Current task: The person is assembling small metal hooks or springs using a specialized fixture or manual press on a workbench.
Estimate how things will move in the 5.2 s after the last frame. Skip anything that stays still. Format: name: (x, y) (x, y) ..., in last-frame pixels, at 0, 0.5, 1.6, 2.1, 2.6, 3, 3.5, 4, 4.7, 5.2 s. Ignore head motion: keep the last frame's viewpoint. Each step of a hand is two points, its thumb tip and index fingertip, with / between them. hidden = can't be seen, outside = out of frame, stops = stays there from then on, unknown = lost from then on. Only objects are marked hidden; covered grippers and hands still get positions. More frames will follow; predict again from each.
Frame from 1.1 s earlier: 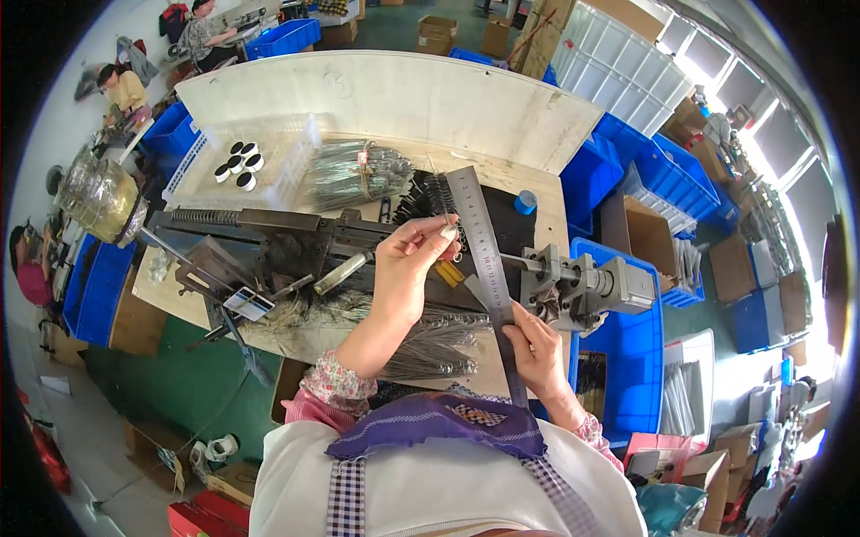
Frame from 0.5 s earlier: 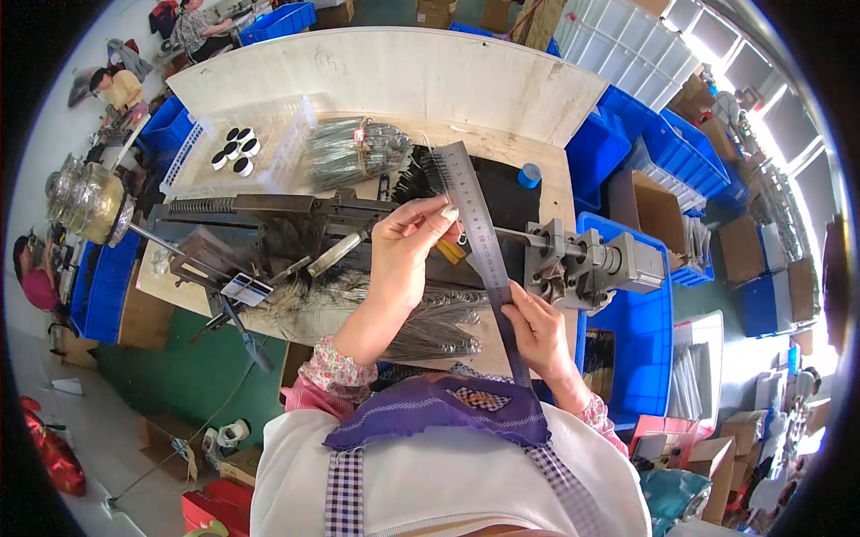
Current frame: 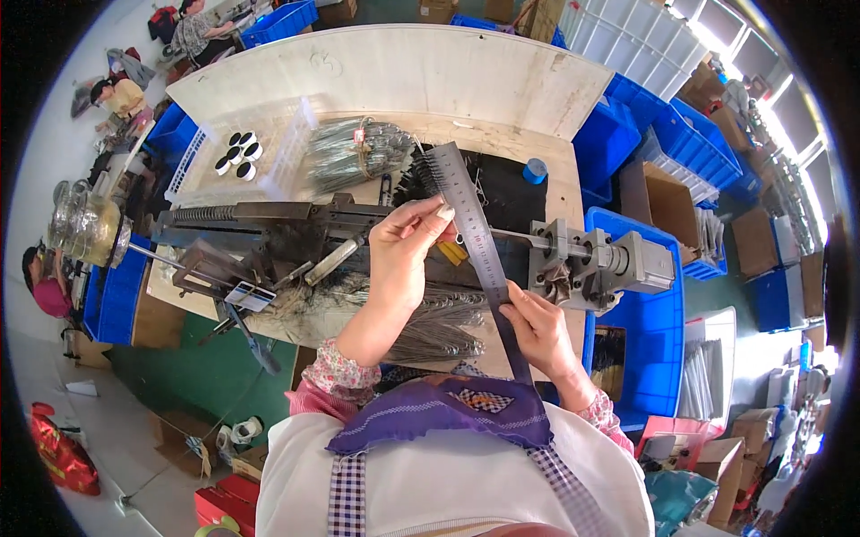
steel ruler: (484, 258) (478, 251) (543, 265) (545, 481) hidden hidden hidden hidden hidden hidden
single black-bristled wire brush: (439, 193) (435, 187) (449, 208) (488, 265) (492, 326) (501, 318) hidden hidden hidden hidden
bunch of black-bristled wire brushes: (419, 183) (419, 183) (419, 183) (419, 183) (419, 183) (419, 183) (419, 183) (433, 191) (419, 197) (417, 200)
left hand: (444, 214)/(446, 197) (438, 194)/(437, 184) (437, 209)/(443, 192) (485, 267)/(496, 258) (491, 327)/(497, 318) (503, 340)/(513, 330) (425, 238)/(390, 205) (430, 218)/(404, 189) (402, 222)/(385, 182) (397, 226)/(375, 182)
right hand: (505, 310)/(507, 283) (496, 297)/(498, 270) (563, 332)/(568, 305) (537, 501)/(541, 497) (583, 454)/(583, 452) (515, 308)/(515, 274) (493, 135)/(496, 148) (434, 189)/(438, 149) (424, 235)/(411, 164) (433, 236)/(403, 168)

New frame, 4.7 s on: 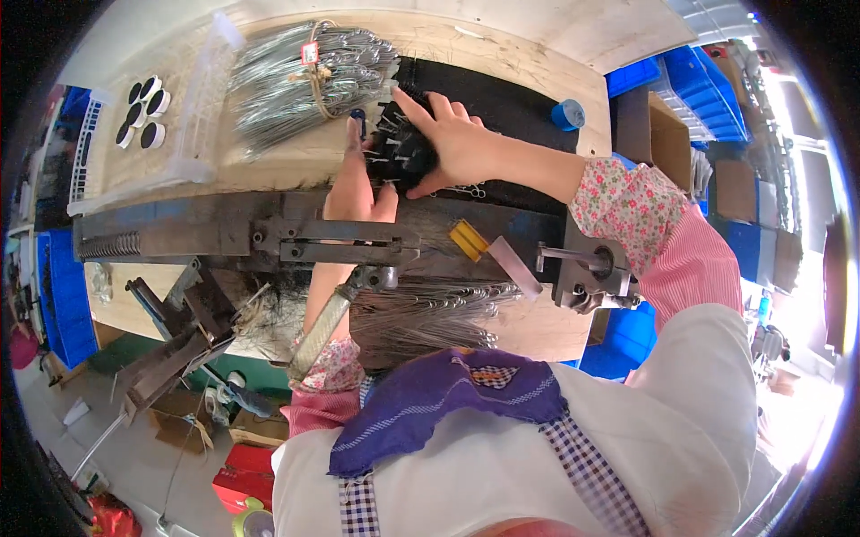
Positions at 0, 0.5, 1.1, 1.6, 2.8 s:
bunch of black-bristled wire brushes: (410, 145) (407, 147) (401, 139) (628, 92) (587, 283)
left hand: (386, 184)/(357, 124) (380, 191)/(341, 126) (356, 202)/(323, 136) (333, 192)/(312, 146) (303, 179)/(286, 132)
right hand: (417, 196)/(395, 93) (426, 191)/(384, 100) (417, 160)/(370, 95) (614, 97)/(606, 73) (570, 294)/(604, 290)

